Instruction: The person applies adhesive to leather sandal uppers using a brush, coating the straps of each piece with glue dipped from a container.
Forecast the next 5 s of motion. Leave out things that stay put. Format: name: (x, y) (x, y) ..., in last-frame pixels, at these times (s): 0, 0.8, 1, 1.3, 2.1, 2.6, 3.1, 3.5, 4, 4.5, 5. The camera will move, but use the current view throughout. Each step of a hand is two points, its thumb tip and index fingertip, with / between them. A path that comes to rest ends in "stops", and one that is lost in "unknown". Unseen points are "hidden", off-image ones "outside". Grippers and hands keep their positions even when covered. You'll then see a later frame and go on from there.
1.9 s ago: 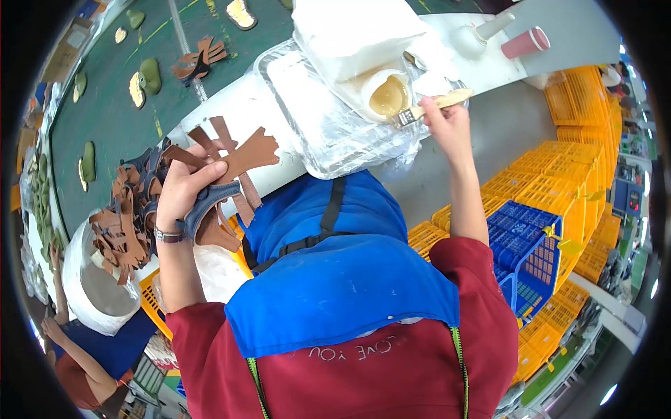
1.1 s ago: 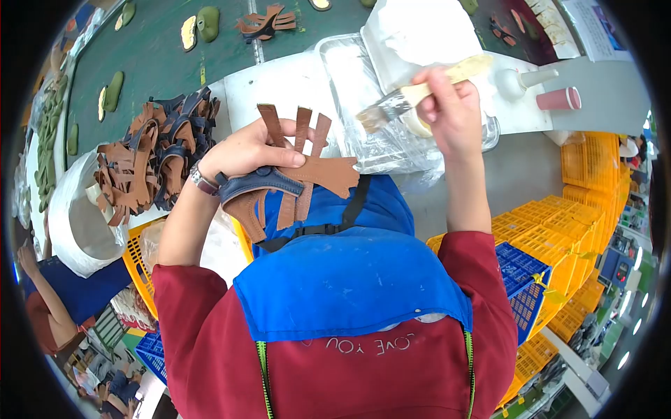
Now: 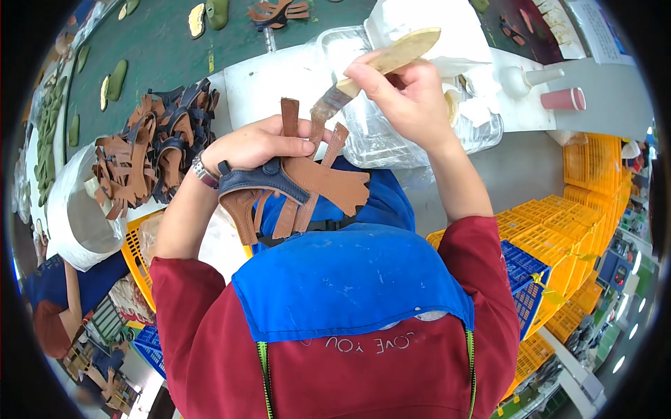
wooden-handled glue brush: (372, 69) (381, 49) (350, 54) (417, 31) (391, 45) (403, 67) (396, 56) (369, 37) (415, 61) (392, 82) (392, 73)
brown and navy sandal upper: (297, 180) (294, 180) (292, 184) (287, 154) (292, 141) (287, 129) (287, 128) (298, 137) (271, 115) (273, 112) (268, 113)
left hand: (313, 148)/(333, 143) (304, 135)/(323, 143) (305, 141)/(323, 151) (284, 121)/(309, 124) (296, 129)/(312, 108) (283, 124)/(298, 88) (284, 125)/(296, 91) (297, 133)/(309, 98) (269, 110)/(289, 93) (263, 111)/(282, 81) (254, 112)/(275, 80)
right hand: (358, 72)/(353, 71) (369, 38)/(354, 44) (332, 58)/(331, 57) (428, 22)/(404, 21) (389, 24)/(369, 42) (389, 55)/(375, 65) (397, 32)/(379, 51) (353, 23)/(345, 40) (418, 59)/(405, 51) (382, 90)/(369, 88) (375, 82)/(365, 78)

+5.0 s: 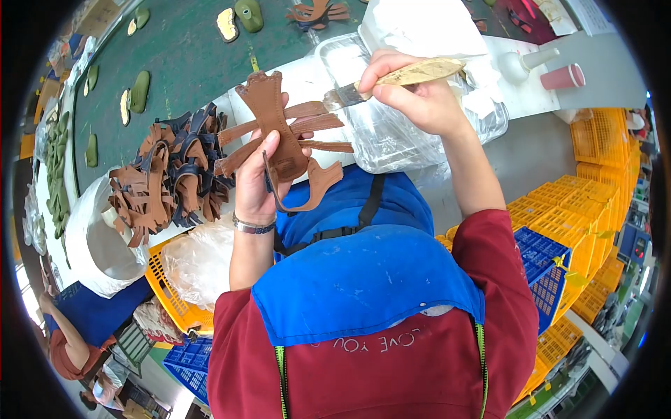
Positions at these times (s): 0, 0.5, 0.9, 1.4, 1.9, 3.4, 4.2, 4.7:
wooden-handled glue brush: (392, 82) (396, 90) (415, 92) (402, 101) (363, 89) (376, 77) (433, 56) (386, 19)
brown and navy sandal upper: (278, 134) (278, 139) (271, 130) (271, 134) (278, 116) (245, 84) (230, 90) (307, 157)
left hand: (265, 135)/(281, 101) (269, 130)/(284, 111) (256, 120)/(279, 96) (261, 130)/(277, 89) (273, 113)/(282, 82) (278, 112)/(251, 96) (209, 109)/(197, 96) (253, 118)/(269, 115)
right hand: (377, 93)/(367, 90) (387, 99)/(376, 97) (413, 89)/(397, 90) (385, 105)/(378, 106) (337, 108)/(336, 82) (352, 76)/(344, 78) (451, 48)/(423, 38) (389, 4)/(352, 12)

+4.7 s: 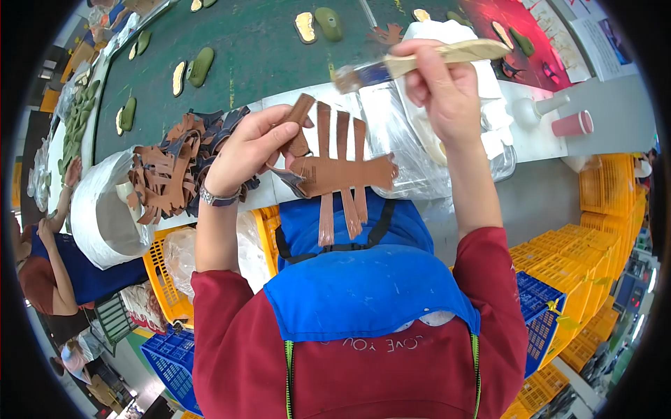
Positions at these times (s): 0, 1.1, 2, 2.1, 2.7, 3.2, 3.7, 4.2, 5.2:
wooden-handled glue brush: (419, 63) (435, 75) (417, 103) (419, 103) (381, 68) (332, 87) (327, 102) (505, 144) (499, 157)
brown and navy sandal upper: (330, 171) (270, 80) (279, 63) stops
brown and navy sandal upper: hidden hidden hidden hidden (301, 135) (282, 149) (288, 155) (328, 156) (332, 170)
left hand: (297, 124)/(310, 125) (218, 69)/(226, 71) (174, 156)/(176, 162) (146, 158)/(148, 161) (232, 138)/(237, 151) (216, 141)/(212, 109) (280, 145)/(292, 149) (317, 144)/(315, 150) (325, 161)/(336, 142)
right hand: (423, 51)/(395, 53) (438, 64)/(419, 66) (426, 90)/(409, 92) (427, 90)/(409, 90) (388, 85)/(376, 58) (317, 108)/(327, 80) (309, 119)/(313, 101) (508, 134)/(498, 135) (502, 148)/(496, 153)

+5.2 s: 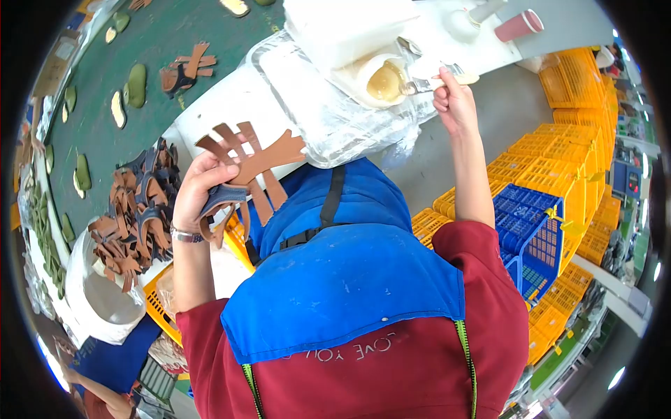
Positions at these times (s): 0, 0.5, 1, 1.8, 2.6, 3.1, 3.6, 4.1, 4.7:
wooden-handled glue brush: (440, 82) (360, 68) (294, 96) (264, 94) (289, 52) (273, 97) (267, 78) (300, 53) (306, 63)
brown and navy sandal upper: (246, 173) (252, 199) (260, 208) (259, 219) (251, 208) (239, 180) (241, 185) (233, 182) (218, 170)
left hand: (233, 168)/(242, 140) (247, 185)/(260, 157) (252, 195)/(266, 183) (258, 188)/(276, 175) (234, 166)/(256, 158) (232, 175)/(239, 156) (236, 185)/(238, 139) (230, 187)/(234, 132) (213, 177)/(223, 137)
right hand: (441, 71)/(435, 78) (372, 47)/(350, 55) (278, 108)/(280, 111) (247, 113)/(251, 111) (274, 49)/(263, 55) (249, 101)/(247, 79) (249, 73)/(252, 81) (281, 44)/(280, 62) (311, 53)/(296, 57)

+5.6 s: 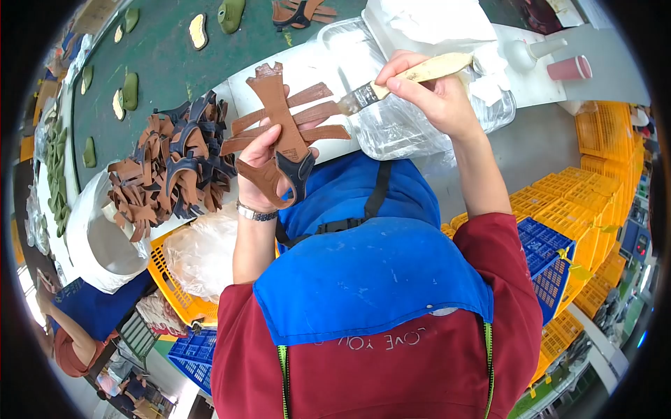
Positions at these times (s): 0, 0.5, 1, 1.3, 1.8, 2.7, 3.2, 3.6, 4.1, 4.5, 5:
wooden-handled glue brush: (404, 81) (403, 95) (388, 66) (373, 46) (395, 50) (367, 67) (447, 32) (391, 4) (370, 7) (395, 6) (400, 41)
brown and navy sandal upper: (283, 128) (279, 126) (284, 105) (300, 81) (243, 67) (240, 66) (278, 79) (300, 140) (303, 152) (269, 108) (172, 59)
left hand: (267, 126)/(286, 88) (262, 122)/(288, 92) (274, 105)/(283, 88) (240, 98)/(298, 82) (268, 97)/(246, 79) (264, 98)/(239, 75) (220, 82)/(229, 68) (257, 87)/(268, 75) (273, 96)/(287, 84) (192, 84)/(209, 69) (176, 131)/(159, 114)
right hand: (391, 85)/(383, 84) (389, 100)/(381, 101) (359, 84)/(354, 58) (342, 62)/(343, 39) (383, 42)/(367, 34) (354, 64)/(348, 61) (465, 35)/(448, 22) outside (347, 5)/(336, 9) outside/(378, 0) (402, 27)/(390, 32)

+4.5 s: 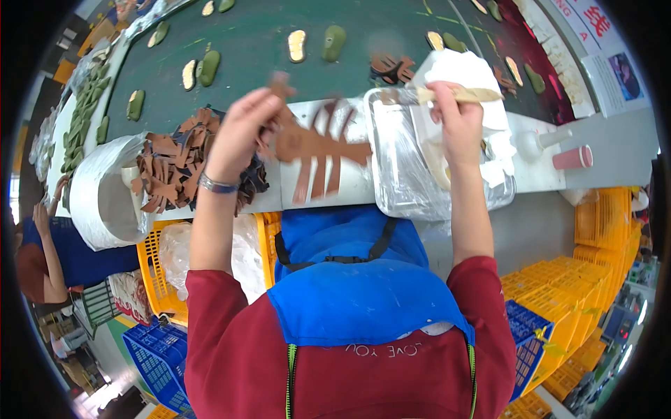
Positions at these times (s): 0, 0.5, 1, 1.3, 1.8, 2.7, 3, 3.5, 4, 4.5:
wooden-handled glue brush: (438, 95) (434, 121) (415, 126) (417, 127) (413, 123) (251, 163) (227, 182) (231, 182) (312, 126) (512, 184)
brown and navy sandal upper: (312, 145) (255, 61) stops
brown and navy sandal upper: hidden hidden hidden hidden (143, 189) (211, 198) (224, 237) (243, 224) (268, 186) (372, 177)
left hand: (277, 100)/(290, 94) (240, 131)/(230, 110) (218, 176)/(203, 154) (175, 164)/(163, 151) (114, 174)/(119, 172) (165, 218)/(175, 198) (198, 249)/(216, 219) (247, 224)/(253, 209) (262, 180)/(273, 173) (374, 158)/(382, 151)
right hand: (437, 85)/(428, 87) (438, 111)/(428, 113) (421, 116)/(410, 116) (425, 118)/(414, 118) (420, 113)/(410, 111) (245, 181)/(243, 164) (227, 201)/(223, 187) (231, 201)/(225, 190) (300, 136)/(296, 113) (509, 176)/(503, 176)

